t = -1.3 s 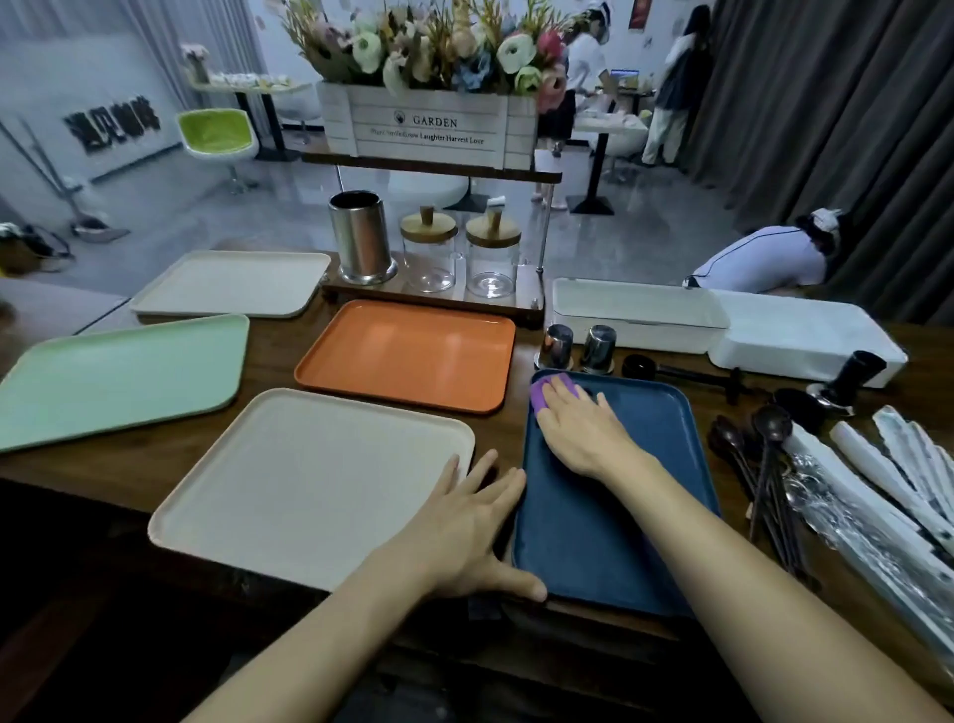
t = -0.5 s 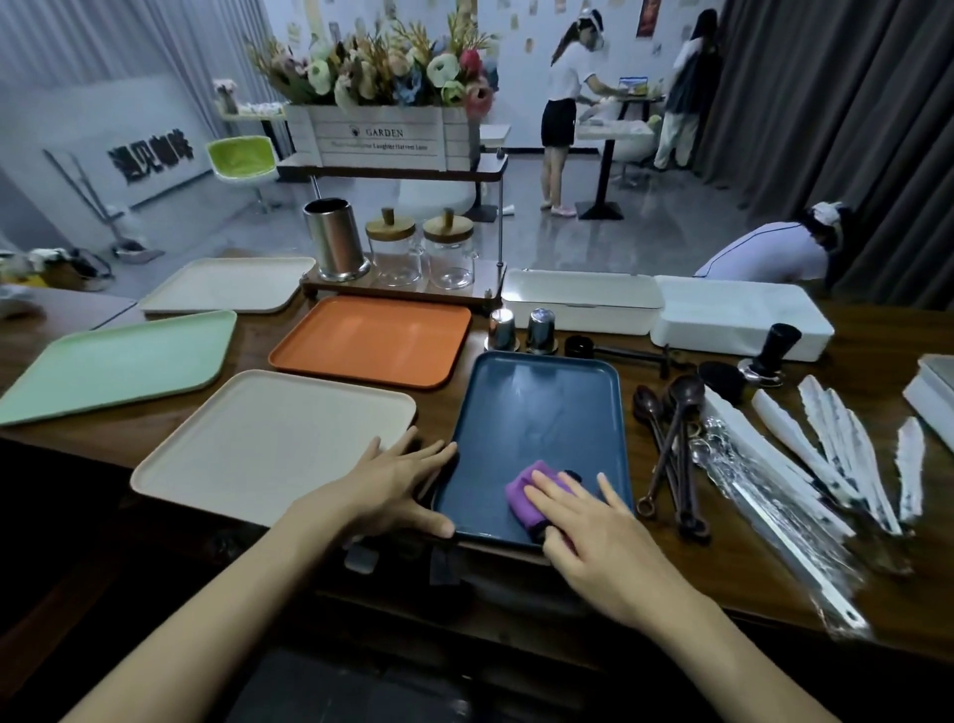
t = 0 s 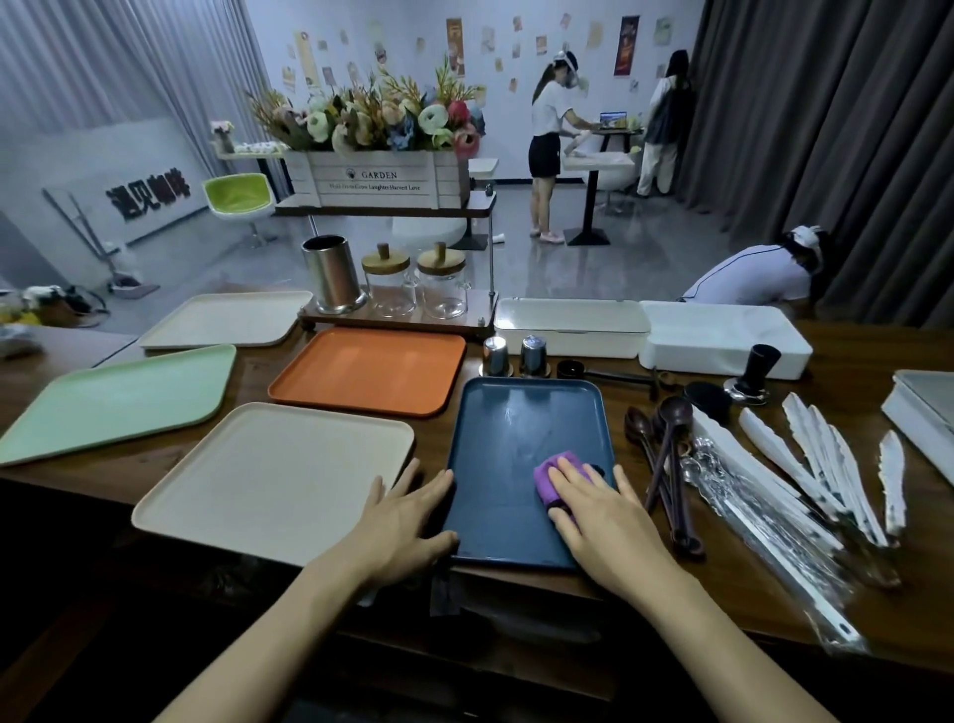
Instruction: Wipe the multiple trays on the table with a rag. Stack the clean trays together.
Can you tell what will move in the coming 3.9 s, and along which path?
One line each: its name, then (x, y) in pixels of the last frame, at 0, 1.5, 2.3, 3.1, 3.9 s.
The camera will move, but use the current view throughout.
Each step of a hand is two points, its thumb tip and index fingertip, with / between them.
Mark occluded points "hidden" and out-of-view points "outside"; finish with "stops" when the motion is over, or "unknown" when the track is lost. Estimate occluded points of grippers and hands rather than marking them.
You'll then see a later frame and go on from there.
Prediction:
purple rag with black trim: (562, 479) (592, 475) (568, 475) hidden hidden
left hand: (455, 531)/(450, 465) (450, 567)/(419, 480) (326, 471)/(319, 415) (157, 366)/(152, 329) (176, 337)/(177, 313)
right hand: (551, 501)/(548, 453) (605, 486)/(613, 452) (363, 452)/(374, 410) (186, 355)/(211, 323) (224, 335)/(263, 314)

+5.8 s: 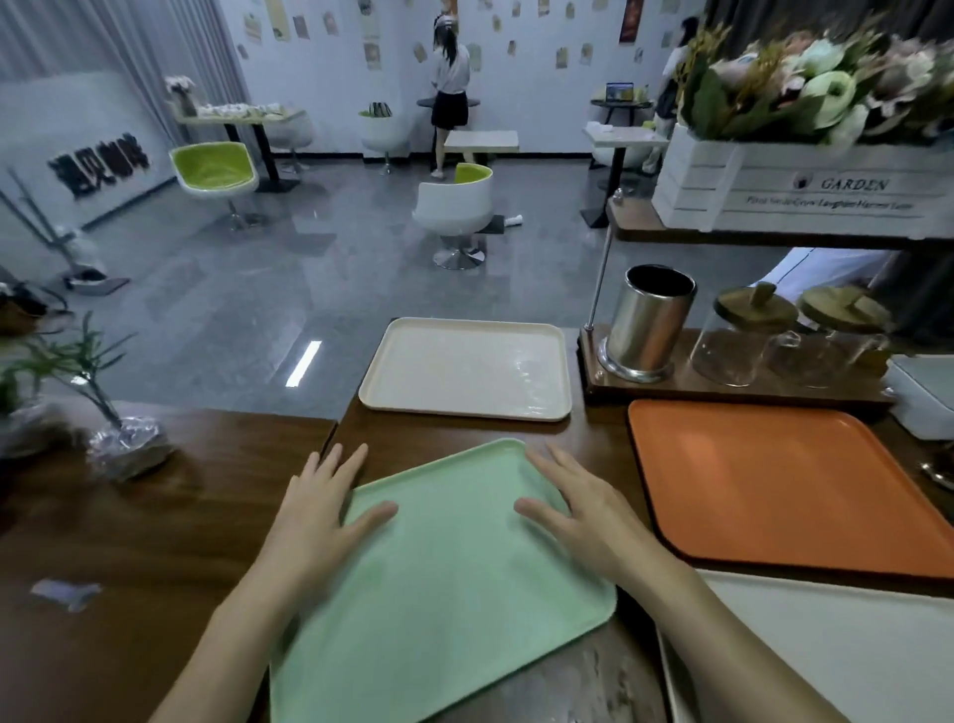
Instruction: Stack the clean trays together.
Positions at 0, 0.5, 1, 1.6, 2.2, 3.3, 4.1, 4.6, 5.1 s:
mint green tray: (440, 581) (442, 594) (458, 607) (474, 460) (459, 359) (462, 366) (474, 364) stops
left hand: (393, 499)/(364, 437) (385, 694)/(329, 613) outside/(316, 651) (422, 545)/(360, 460) (411, 409)/(382, 359) (421, 414)/(388, 372) (663, 505)/(620, 437) (765, 555)/(680, 478) (752, 559)/(670, 478)
right hand: (518, 501)/(524, 442) (543, 651)/(545, 518) (550, 683)/(554, 538) (541, 526)/(567, 434) (500, 413)/(536, 364) (487, 409)/(538, 387) (711, 497)/(730, 441) (904, 561)/(910, 488) (903, 579)/(911, 484)

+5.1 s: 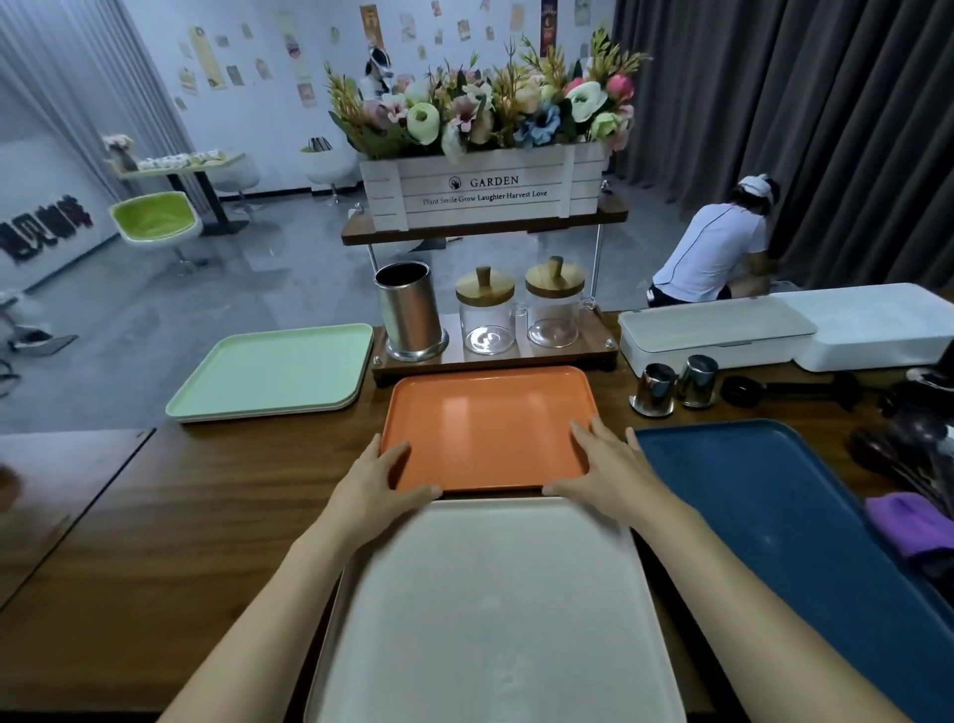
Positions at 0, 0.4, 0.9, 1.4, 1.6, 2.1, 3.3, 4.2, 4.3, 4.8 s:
cream tray: (495, 619) (495, 619) (495, 619) (495, 619) (495, 619) (495, 619) (495, 619) (494, 597) (484, 576) (480, 556)
orange tray: (490, 429) (488, 434) (331, 465) (238, 393) (254, 367) (268, 368) stops
left hand: (442, 486)/(407, 434) (435, 498)/(397, 437) (254, 548)/(224, 481) (161, 447)/(148, 398) (184, 412)/(176, 371) (205, 401)/(199, 376) (313, 419)/(323, 387) (454, 629)/(433, 537) (450, 607)/(428, 523) (417, 619)/(388, 549)
right hand: (542, 483)/(578, 411) (538, 492)/(580, 417) (375, 521)/(427, 432) (256, 436)/(313, 378) (262, 404)/(315, 369) (280, 401)/(324, 372) (333, 416)/(355, 378) (508, 613)/(526, 535) (518, 609)/(537, 535) (519, 639)/(567, 538)

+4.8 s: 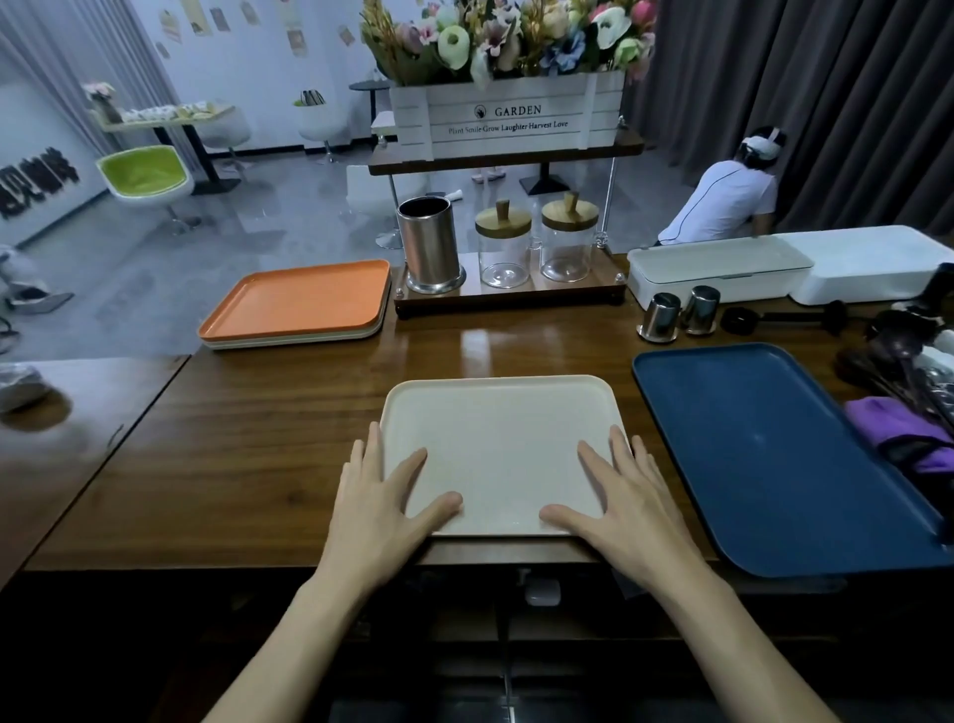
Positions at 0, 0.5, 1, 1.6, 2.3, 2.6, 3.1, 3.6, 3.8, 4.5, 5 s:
dark blue tray: (775, 449) (775, 449) (775, 449) (775, 449) (775, 449) (775, 449) (775, 449) (775, 449) (775, 449) (700, 458) (601, 424)
cream tray: (504, 453) (457, 417) (313, 360) (289, 289) (296, 295) stops
left hand: (455, 492)/(423, 446) (416, 477)/(380, 416) (260, 417)/(234, 357) (234, 317)/(227, 288) (252, 312)/(236, 283) (290, 311)/(293, 288) (295, 304)/(304, 288) (464, 351)/(467, 321) (560, 375)/(556, 340) (667, 419)/(663, 382) (585, 424)/(558, 403)
right hand: (545, 503)/(583, 434) (487, 480)/(525, 397) (328, 416)/(371, 343) (295, 325)/(336, 272) (302, 309)/(347, 278) (301, 312)/(320, 290) (315, 311)/(334, 281) (491, 354)/(514, 322) (583, 377)/(601, 343) (698, 445)/(713, 402) (615, 457)/(626, 410)

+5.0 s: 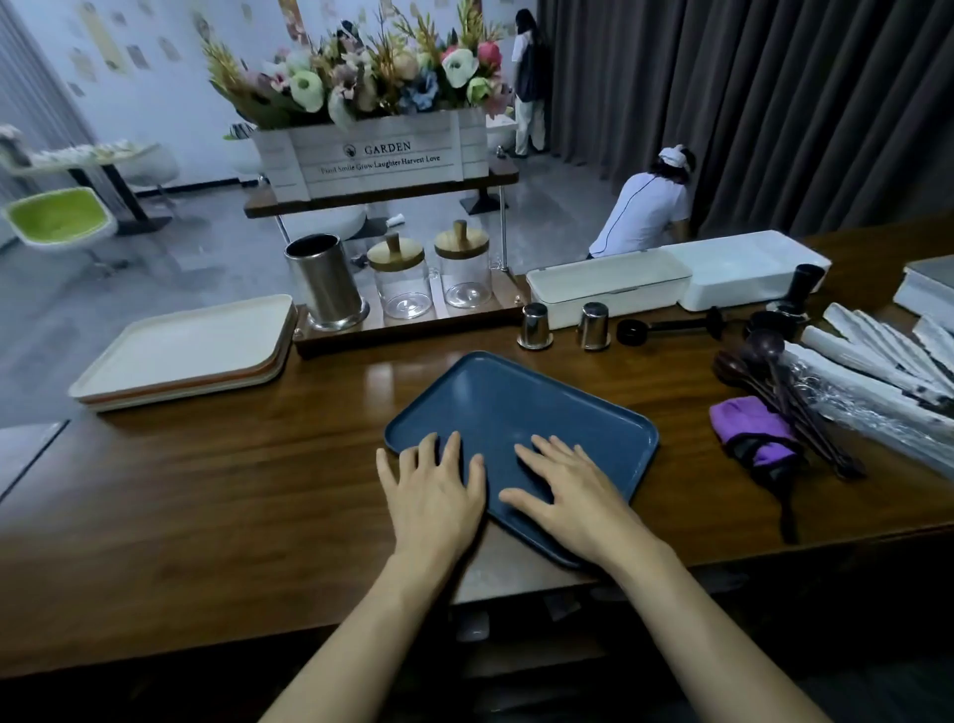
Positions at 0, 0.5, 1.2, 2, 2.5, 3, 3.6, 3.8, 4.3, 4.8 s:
dark blue tray: (522, 444) (494, 444) (461, 441) (249, 422) (171, 362) (199, 344) (212, 347) (215, 350) (213, 352) (225, 339)
left hand: (475, 455)/(455, 434) (456, 475)/(434, 461) (424, 506)/(370, 450) (155, 492)/(127, 435) (85, 408)/(62, 371) (123, 373)/(103, 349) (155, 338)/(151, 318) (172, 350)/(174, 326) (174, 353)/(179, 330) (181, 355)/(181, 340)
right hand: (501, 487)/(517, 435) (508, 534)/(532, 451) (500, 508)/(570, 425) (244, 474)/(324, 389) (148, 394)/(226, 337) (183, 365)/(253, 320) (185, 328)/(232, 299) (189, 345)/(235, 314) (193, 350)/(239, 317) (207, 359)/(223, 335)

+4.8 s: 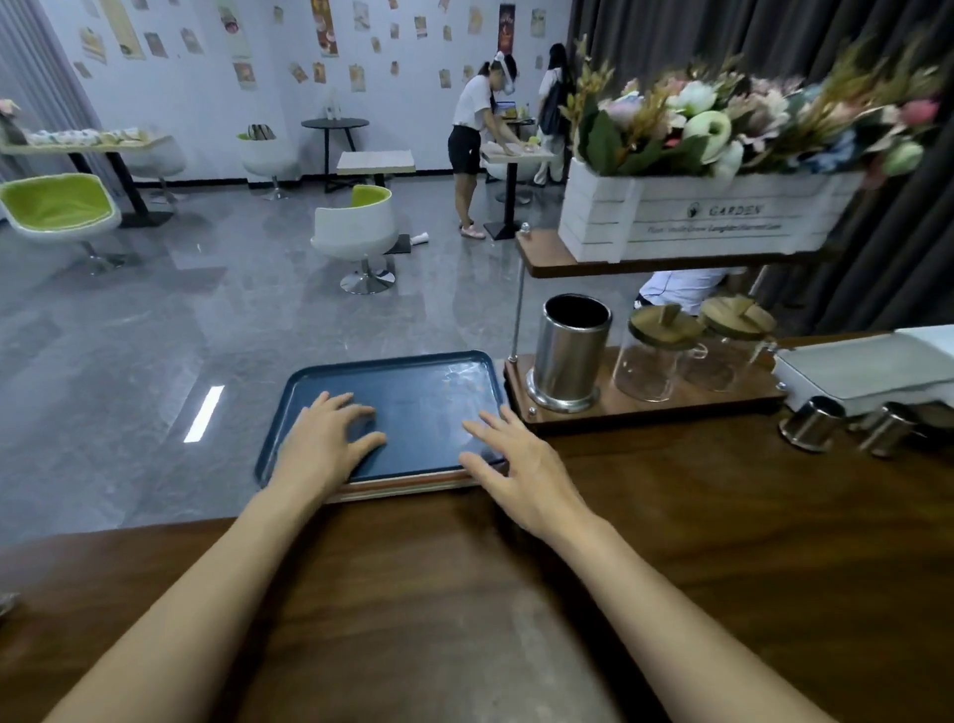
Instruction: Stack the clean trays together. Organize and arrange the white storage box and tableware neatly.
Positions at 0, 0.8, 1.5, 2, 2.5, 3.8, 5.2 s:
white storage box with translucent lid: (865, 373) (865, 373) (865, 373) (865, 373) (865, 373) (850, 368) outside
left hand: (386, 433)/(372, 408) outside/(920, 565) outside outside outside/(948, 363) (890, 378)/(840, 346) outside
right hand: (464, 455)/(465, 417) outside outside outside outside outside/(941, 342) outside

